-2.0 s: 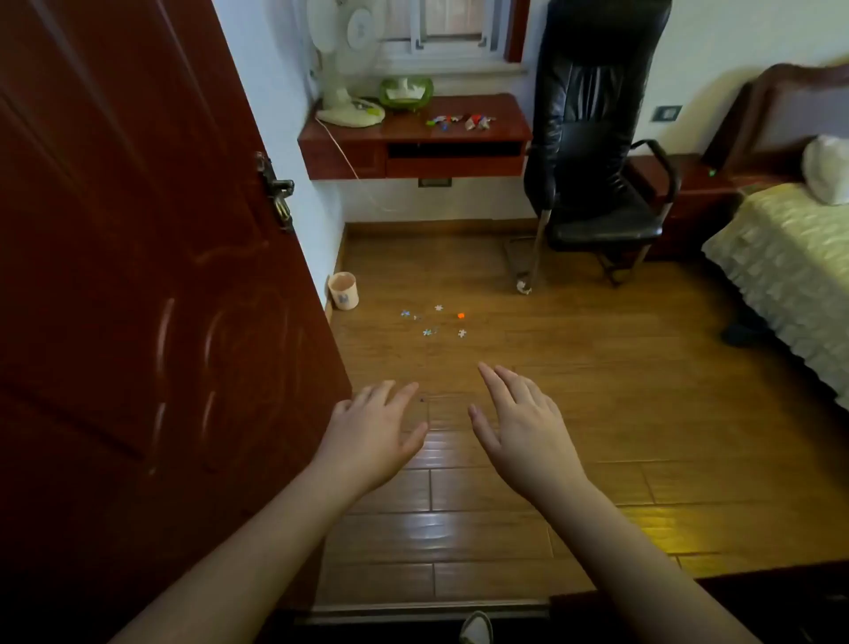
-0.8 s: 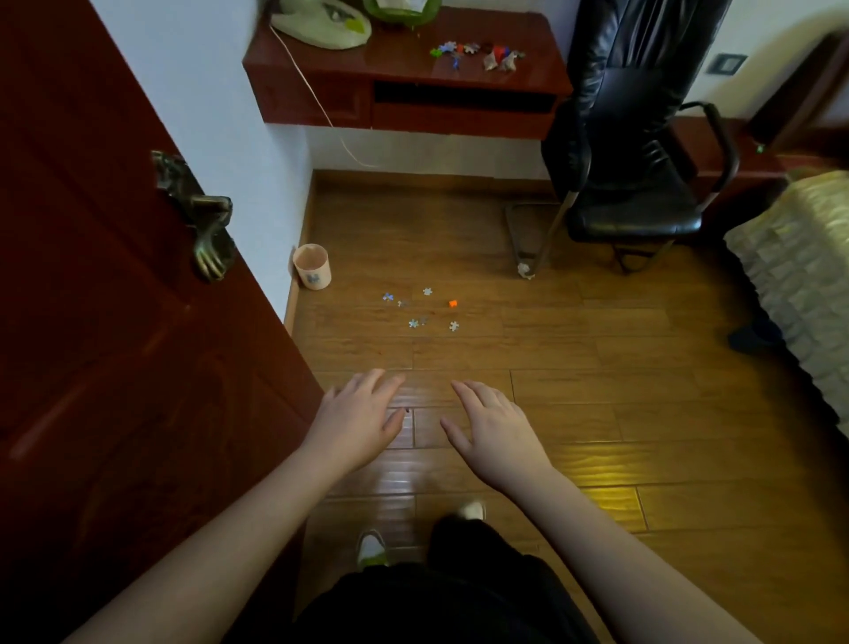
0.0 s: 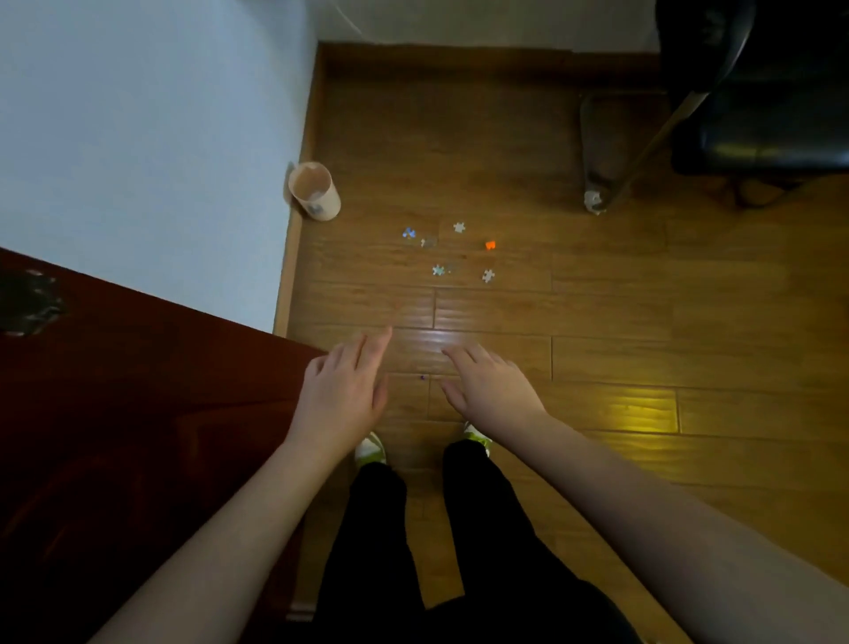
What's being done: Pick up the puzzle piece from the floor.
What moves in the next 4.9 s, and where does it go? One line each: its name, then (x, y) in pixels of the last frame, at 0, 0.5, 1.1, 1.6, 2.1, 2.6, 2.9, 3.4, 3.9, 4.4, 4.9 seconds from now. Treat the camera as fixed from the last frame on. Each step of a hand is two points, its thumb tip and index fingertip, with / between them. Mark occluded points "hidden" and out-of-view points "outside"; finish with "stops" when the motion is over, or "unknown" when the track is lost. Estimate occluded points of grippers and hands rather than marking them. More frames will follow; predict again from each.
purple bead: (422, 377) (422, 377) (422, 377) hidden hidden hidden hidden hidden hidden hidden (470, 266)
left hand: (385, 380)/(384, 327) (393, 361)/(399, 333) (381, 376)/(386, 355) (382, 380)/(388, 357) (393, 387)/(394, 356) (387, 369)/(385, 336) (391, 343)/(385, 322) (391, 294)/(387, 282) (402, 304)/(397, 292) (391, 304)/(403, 297) (417, 296)/(425, 292)
right hand: (442, 379)/(442, 341) (417, 387)/(420, 378) (420, 384)/(427, 369) (427, 378)/(427, 367) (443, 348)/(438, 340) (440, 298)/(429, 308) (442, 294)/(434, 304) (434, 272)/(431, 281) (457, 262)/(458, 271) (470, 263)/(465, 266) (472, 254)/(460, 261)

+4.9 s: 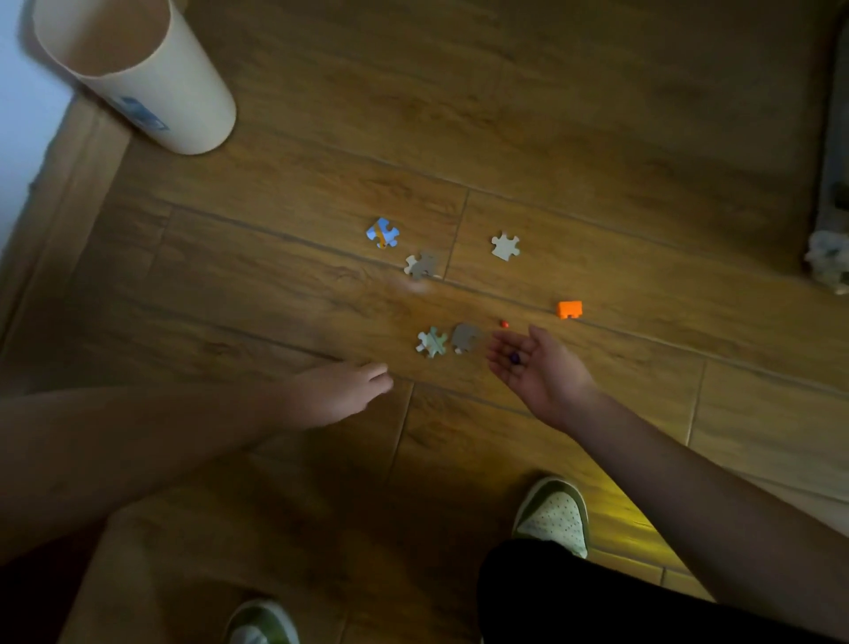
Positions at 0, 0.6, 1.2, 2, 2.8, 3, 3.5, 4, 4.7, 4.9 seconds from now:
white puzzle piece: (546, 382) (546, 382) (546, 382) (546, 382) (553, 383) (552, 383) (534, 414) (490, 343) hidden hidden
green patterned puzzle piece: (431, 343) (431, 343) (431, 343) (431, 343) (448, 336) (463, 338) (459, 345) hidden hidden hidden
stack of puzzle pieces: hidden hidden hidden hidden hidden hidden hidden hidden (406, 263) (375, 238)
left hand: (365, 393)/(388, 386) (544, 371)/(555, 352) (508, 320)/(518, 310) (558, 360)/(554, 350) (453, 345)/(453, 329) (469, 348)/(477, 318) (462, 359)/(466, 334) (485, 326)/(497, 330) (428, 271)/(423, 261) (396, 239)/(387, 237)
right hand: (527, 329)/(491, 338) (554, 332)/(533, 331) (577, 361)/(561, 370) (567, 352)/(561, 369) (541, 395)/(562, 376) (539, 399)/(554, 367) (525, 405)/(542, 403) (497, 330)/(497, 341) (505, 254)/(514, 232) (497, 256)/(509, 231)

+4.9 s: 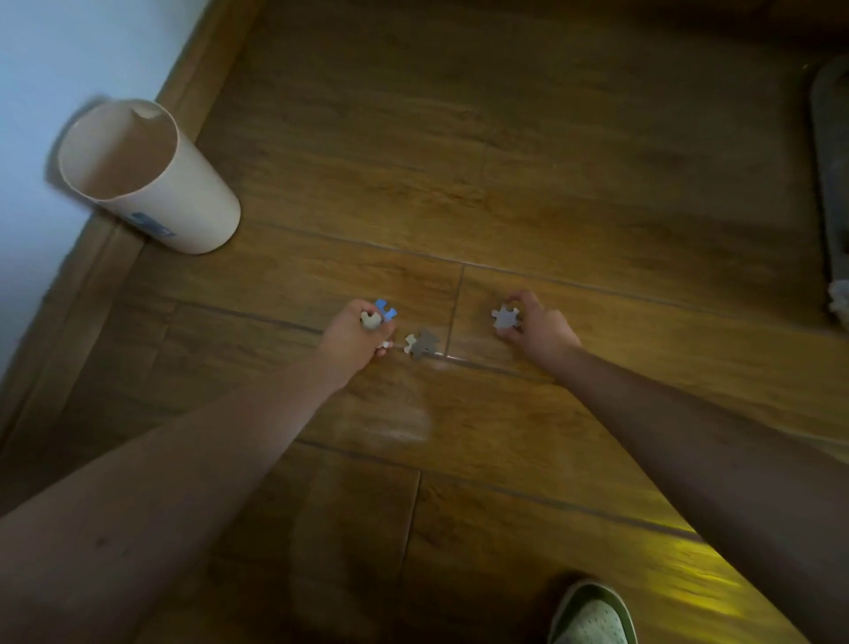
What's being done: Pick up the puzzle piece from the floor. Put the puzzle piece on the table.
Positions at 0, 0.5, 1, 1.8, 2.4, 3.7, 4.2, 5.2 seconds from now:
orange toy block: (585, 381) (585, 381) (585, 381) (585, 381) (585, 381) (609, 359) hidden hidden
white puzzle piece: (505, 319) (499, 345) (505, 352) (509, 356) (500, 356) hidden hidden hidden
blue and yellow puzzle piece: (385, 311) (384, 315) (388, 325) (433, 353) hidden hidden hidden hidden
stack of puzzle pieces: (371, 321) (376, 320) (380, 319) (425, 346) (447, 354) (469, 352) hidden hidden
left hand: (393, 320)/(384, 319) (393, 327)/(377, 301) (390, 331)/(375, 307) (432, 354)/(420, 327) (453, 337)/(450, 341) (496, 342)/(493, 342) unknown
right hand: (498, 330)/(509, 303) (487, 357)/(505, 330) (497, 366)/(518, 340) (499, 366)/(531, 344) (498, 358)/(504, 360) (619, 345)/(589, 364) unknown

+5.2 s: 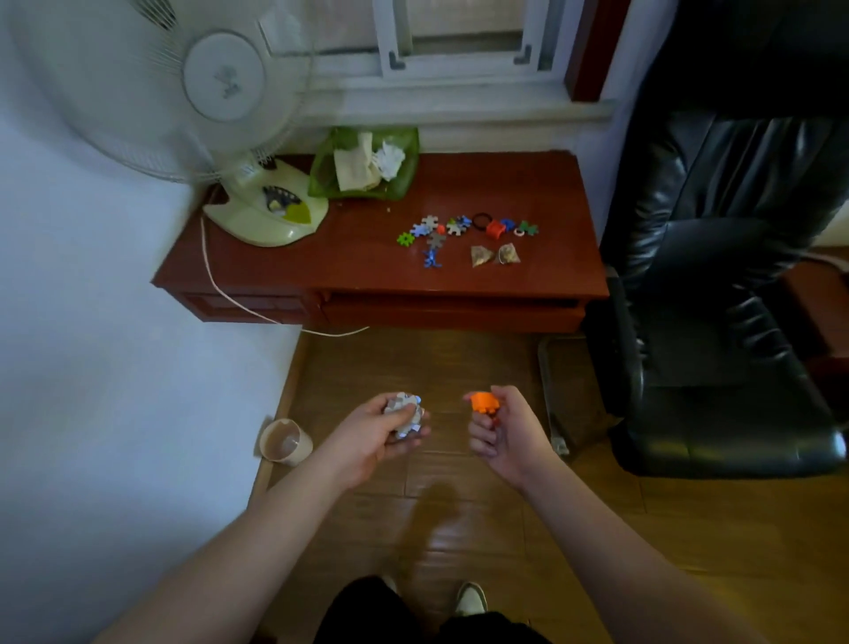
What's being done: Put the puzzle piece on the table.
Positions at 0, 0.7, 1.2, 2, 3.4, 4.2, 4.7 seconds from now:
orange toy block: (484, 401) (453, 283) (464, 250) hidden hidden hidden hidden
stack of puzzle pieces: (403, 414) (358, 295) (388, 255) (414, 229) (421, 232) (433, 223) (432, 219)
blue toy figure: (431, 258) (431, 258) (431, 258) (431, 258) (447, 240) (464, 233) (469, 230)
left hand: (416, 405)/(419, 399) (366, 290)/(371, 285) (396, 246)/(395, 250) (422, 223)/(410, 230) (427, 234)/(420, 230) (432, 219)/(433, 209) (436, 223)/(431, 210)
right hand: (490, 389)/(464, 399) (457, 273)/(439, 282) (467, 242)/(459, 253) (438, 230)/(441, 242) (439, 243)/(439, 246) (454, 234)/(455, 243) (463, 233)/(463, 239)

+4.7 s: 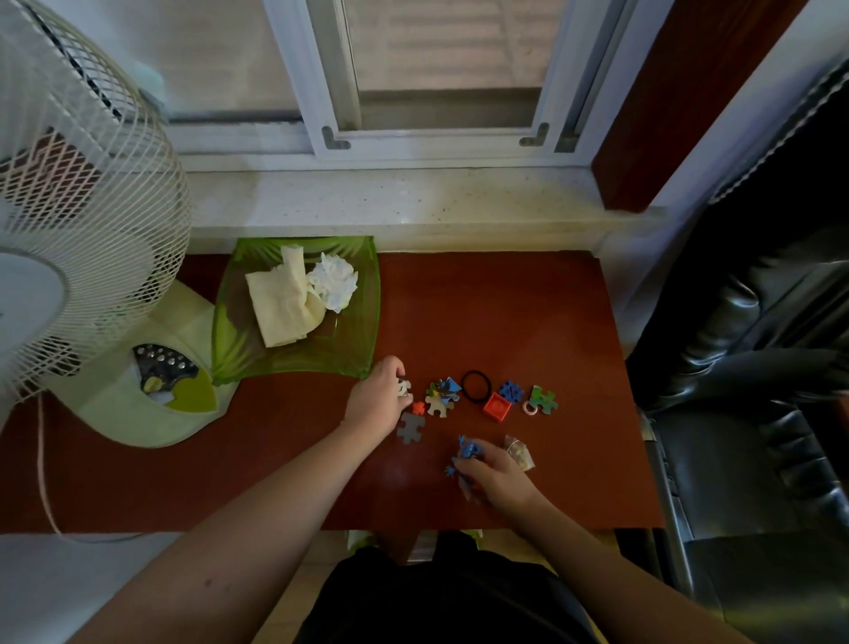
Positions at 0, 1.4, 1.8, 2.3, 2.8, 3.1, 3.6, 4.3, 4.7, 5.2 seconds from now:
orange toy block: hidden hidden hidden hidden hidden hidden hidden (489, 462) (546, 436) (541, 425)
stack of puzzle pieces: (403, 389) (412, 428) (401, 445) (369, 475) (329, 461) (314, 466) (336, 452) (378, 445) (430, 417) (440, 409)
blue toy figure: (464, 454) (452, 443) (452, 445) (436, 436) (384, 413) (386, 408) (416, 427) (496, 454) (553, 427) (544, 406)
left hand: (409, 394)/(400, 373) (420, 434)/(404, 414) (412, 451)/(396, 435) (385, 455)/(379, 441) (329, 426)/(338, 445) (317, 434)/(331, 444) (340, 421)/(354, 430) (380, 421)/(394, 431) (438, 406)/(439, 400) (446, 409)/(438, 399)
right hand: (454, 460)/(454, 467) (438, 460)/(448, 460) (443, 461)/(424, 442) (420, 429)/(424, 455) (387, 415)/(389, 389) (408, 416)/(407, 385) (404, 433)/(397, 437) (488, 430)/(485, 447) (538, 405)/(540, 422) (525, 384)/(529, 400)

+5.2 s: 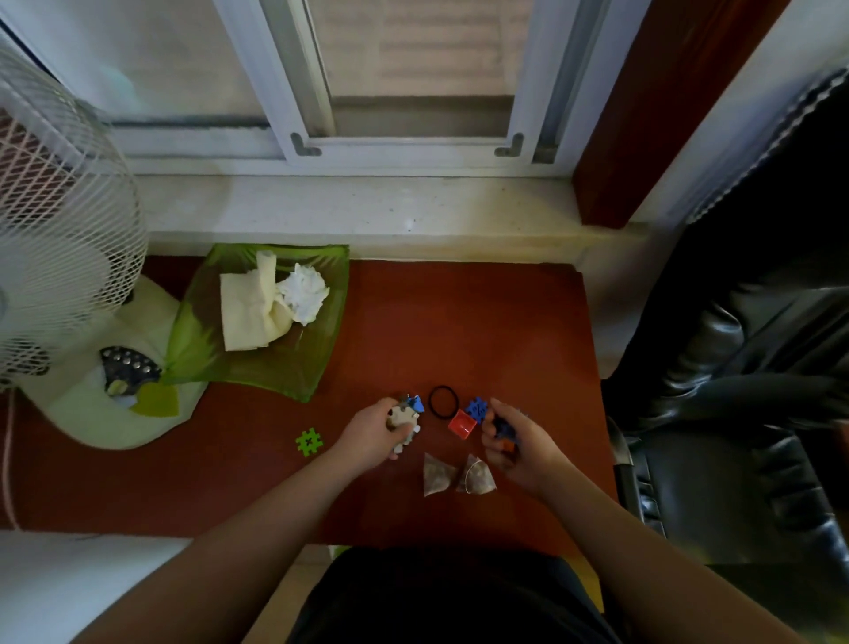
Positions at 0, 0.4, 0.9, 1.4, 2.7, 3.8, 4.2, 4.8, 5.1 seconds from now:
orange toy block: (500, 448) (498, 438) (501, 448) (469, 441) hidden hidden hidden hidden hidden
stack of puzzle pieces: (403, 424) (380, 417) (417, 423) (397, 442) (411, 439) (414, 424) (442, 409) (474, 412) (465, 428)
blue toy figure: (504, 429) (495, 423) (498, 432) (466, 427) (500, 415) (525, 425) (524, 427) (538, 409) (506, 420)
dark green puzzle piece: (511, 417) (511, 417) (511, 417) (511, 417) hidden (509, 416) (513, 423) (498, 407) (467, 418)
left hand: (409, 425)/(403, 414) (385, 415)/(376, 400) (421, 429)/(412, 408) (400, 445)/(398, 430) (411, 445)/(407, 422) (426, 422)/(425, 411) (455, 404)/(452, 392) (473, 387)/(484, 390) (449, 381)/(486, 406)
right hand: (488, 403)/(489, 421) (478, 399)/(479, 417) (482, 408)/(482, 426) (447, 402)/(448, 422) (481, 400)/(468, 407) (502, 424)/(512, 400) (513, 421)/(523, 417) (505, 406)/(500, 412) (478, 418)/(465, 401)

